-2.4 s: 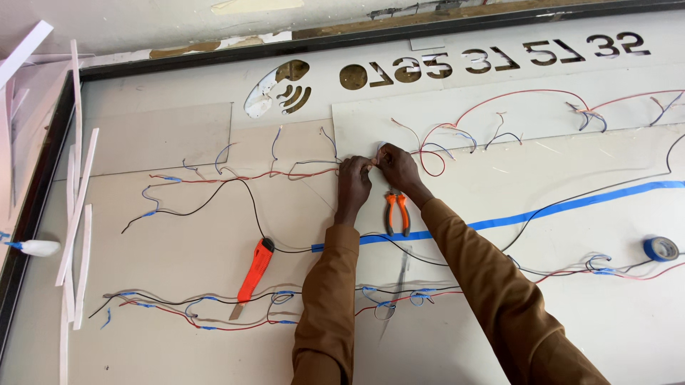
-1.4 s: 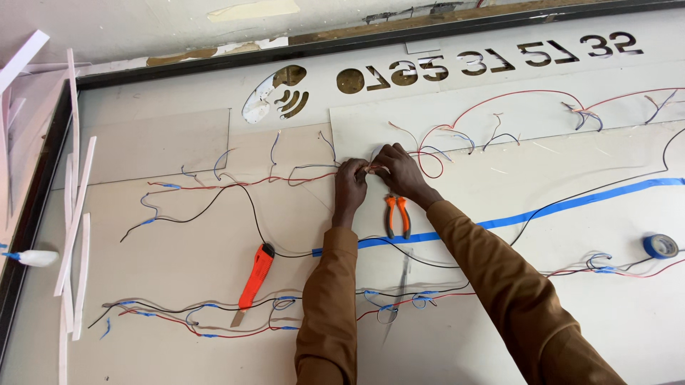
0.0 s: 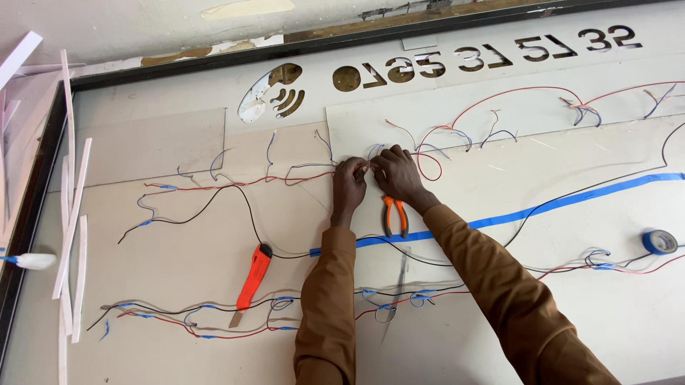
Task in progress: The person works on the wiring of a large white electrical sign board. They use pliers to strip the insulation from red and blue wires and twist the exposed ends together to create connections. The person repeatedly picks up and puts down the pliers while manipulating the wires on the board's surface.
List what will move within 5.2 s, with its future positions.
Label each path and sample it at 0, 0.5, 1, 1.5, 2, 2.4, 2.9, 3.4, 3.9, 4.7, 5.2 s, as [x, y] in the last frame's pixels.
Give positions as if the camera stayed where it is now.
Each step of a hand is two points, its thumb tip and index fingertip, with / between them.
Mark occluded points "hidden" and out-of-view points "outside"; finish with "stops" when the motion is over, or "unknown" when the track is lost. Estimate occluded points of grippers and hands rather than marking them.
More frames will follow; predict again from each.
orange-handled pliers: [394, 210] [394, 210] [394, 210] [394, 210] [394, 210] [394, 210] [394, 210] [392, 212] [392, 212] [431, 207] [483, 194]
long red wire: [369, 164] [368, 163] [372, 166] [369, 167] [373, 166] [371, 165] [362, 168] [369, 164] [370, 165] [373, 161] [418, 156]
left hand: [364, 166]/[368, 165] [363, 163]/[365, 164] [365, 166]/[371, 165] [367, 176]/[368, 170] [371, 172]/[369, 174] [364, 165]/[366, 173] [350, 162]/[354, 156] [360, 172]/[365, 169] [363, 173]/[366, 170] [364, 174]/[364, 162] [424, 156]/[420, 171]
right hand: [374, 169]/[374, 167] [373, 167]/[372, 158] [371, 165]/[375, 163] [372, 165]/[376, 167] [380, 165]/[377, 166] [382, 164]/[377, 166] [377, 193]/[381, 174] [381, 212]/[386, 193] [370, 217]/[387, 186] [416, 214]/[425, 196] [468, 198]/[454, 183]

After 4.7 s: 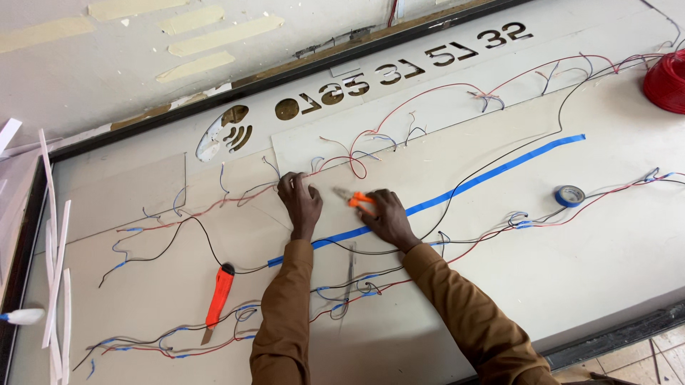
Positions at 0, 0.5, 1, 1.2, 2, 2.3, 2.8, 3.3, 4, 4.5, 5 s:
orange-handled pliers: [361, 200] [401, 180] [387, 126] [382, 141] [422, 114] [379, 175] [366, 169] [362, 165] [351, 165] [360, 160] [368, 166]
long red wire: [315, 173] [355, 161] [363, 174] [359, 172] [354, 157] [351, 156] [351, 153] [351, 156] [347, 159] [355, 156] [345, 150]
left hand: [310, 186]/[307, 176] [360, 161]/[361, 174] [356, 171]/[362, 168] [350, 172]/[355, 168] [336, 157]/[338, 157] [335, 156]/[338, 156] [333, 158]/[336, 156] [336, 160]/[339, 159] [324, 165]/[329, 160] [335, 162]/[338, 156] [340, 155]/[343, 151]
right hand: [359, 211]/[365, 195] [399, 188]/[387, 178] [368, 128]/[361, 131] [371, 157]/[370, 159] [406, 120]/[408, 115] [373, 183]/[371, 179] [361, 178]/[363, 167] [357, 173]/[357, 170] [354, 178]/[352, 169] [361, 177]/[361, 164] [378, 177]/[368, 166]

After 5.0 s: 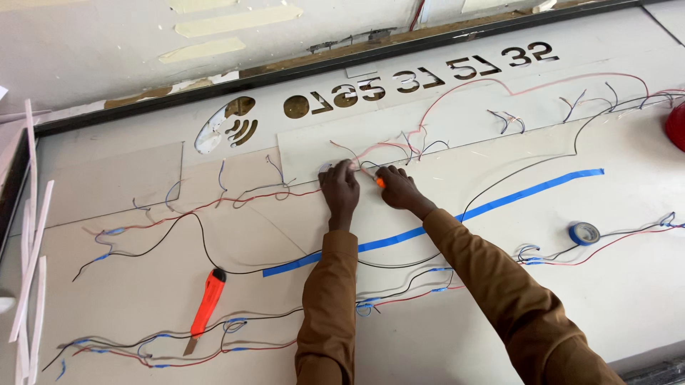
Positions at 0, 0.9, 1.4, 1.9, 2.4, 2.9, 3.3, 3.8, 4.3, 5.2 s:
orange-handled pliers: [379, 181] [385, 207] stops
long red wire: [355, 160] [343, 166] [352, 166] [359, 172] [354, 172] [356, 174] [359, 174] [364, 174] [356, 176] [362, 176]
left hand: [350, 165]/[353, 161] [337, 168]/[340, 169] [348, 167]/[350, 170] [357, 174]/[359, 174] [355, 173]/[356, 171] [360, 176]/[358, 174] [362, 176]/[362, 177] stops
right hand: [388, 191]/[377, 178] [372, 182]/[369, 178] [384, 183]/[384, 181] [382, 183]/[380, 174] [359, 164]/[354, 164] [362, 165]/[359, 165] [359, 166]/[359, 167] [370, 170]/[369, 170] [382, 178]/[363, 178] [371, 176]/[368, 169]

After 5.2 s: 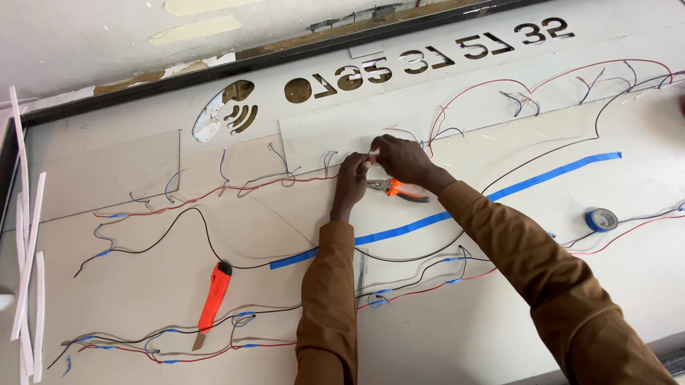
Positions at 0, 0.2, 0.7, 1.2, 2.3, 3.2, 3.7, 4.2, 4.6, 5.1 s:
right hand: [381, 158]/[377, 152] [387, 166]/[370, 157] [377, 157]/[378, 166] [382, 172]/[371, 160] [371, 163]/[369, 149] [381, 165]/[382, 169] [383, 161]/[376, 169] [373, 159]/[379, 161] stops

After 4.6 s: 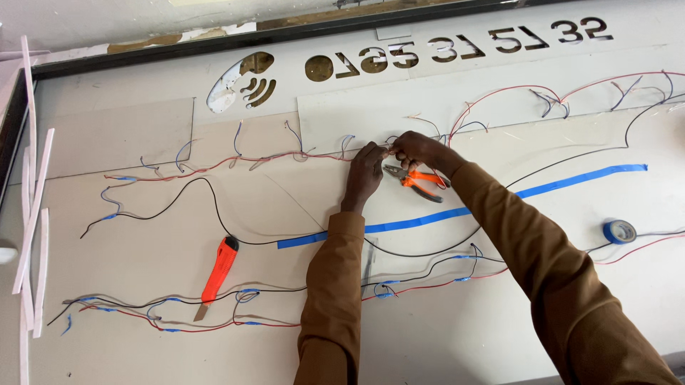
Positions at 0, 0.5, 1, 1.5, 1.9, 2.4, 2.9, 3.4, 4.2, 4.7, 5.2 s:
long red wire: [387, 150] [387, 150] [390, 148] [389, 152] [387, 151] [390, 155] [402, 164] [410, 162] [419, 155] [405, 151] [373, 152]
left hand: [383, 156]/[389, 156] [383, 153]/[388, 153] [384, 149]/[389, 151] [383, 153]/[389, 154] [381, 152]/[387, 154] [388, 153]/[390, 154] [391, 162]/[388, 165] [393, 163]/[391, 168] [388, 160]/[385, 165] [385, 167]/[383, 151] [369, 151]/[395, 164]
right hand: [391, 148]/[392, 154] [396, 148]/[396, 150] [400, 158]/[396, 148] [392, 149]/[389, 158] [394, 154]/[396, 154] [392, 151]/[388, 161] [421, 168]/[421, 180] [450, 165]/[458, 173] [590, 126]/[607, 135] [410, 190]/[411, 164] [421, 205]/[423, 182]

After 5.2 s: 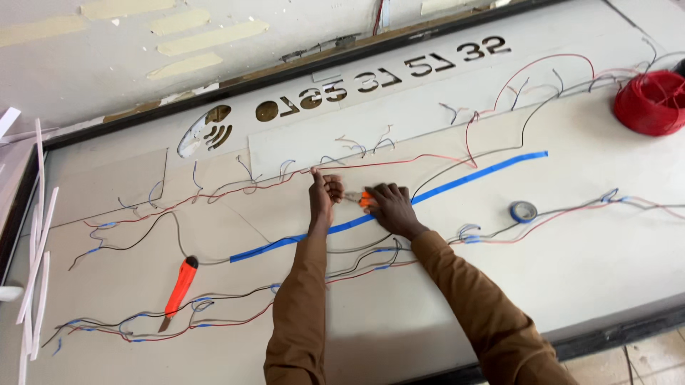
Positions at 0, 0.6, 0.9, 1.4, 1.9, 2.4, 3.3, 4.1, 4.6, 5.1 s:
orange-handled pliers: [365, 199] [381, 191] [384, 181] [387, 189] [371, 175] [371, 166] [370, 161] [386, 185] stops
long red wire: [319, 169] [347, 168] [355, 166] [361, 157] [359, 158] [359, 152] [362, 156] [346, 151] [344, 150] [353, 154]
left hand: [314, 168]/[341, 177] [344, 164]/[350, 169] [355, 162]/[358, 167] [356, 151]/[360, 155] [357, 152]/[355, 157] [343, 155]/[350, 151] [343, 163]/[342, 158] [342, 154]/[346, 153] [340, 152]/[342, 151] [352, 155]/[352, 159]
right hand: [365, 209]/[366, 190] [381, 193]/[376, 180] [394, 183]/[385, 173] [382, 183]/[376, 185] [366, 174]/[363, 173] [361, 170]/[360, 168] [368, 178]/[369, 165] [362, 168]/[354, 139] [367, 153]/[366, 152] [388, 169]/[389, 163]

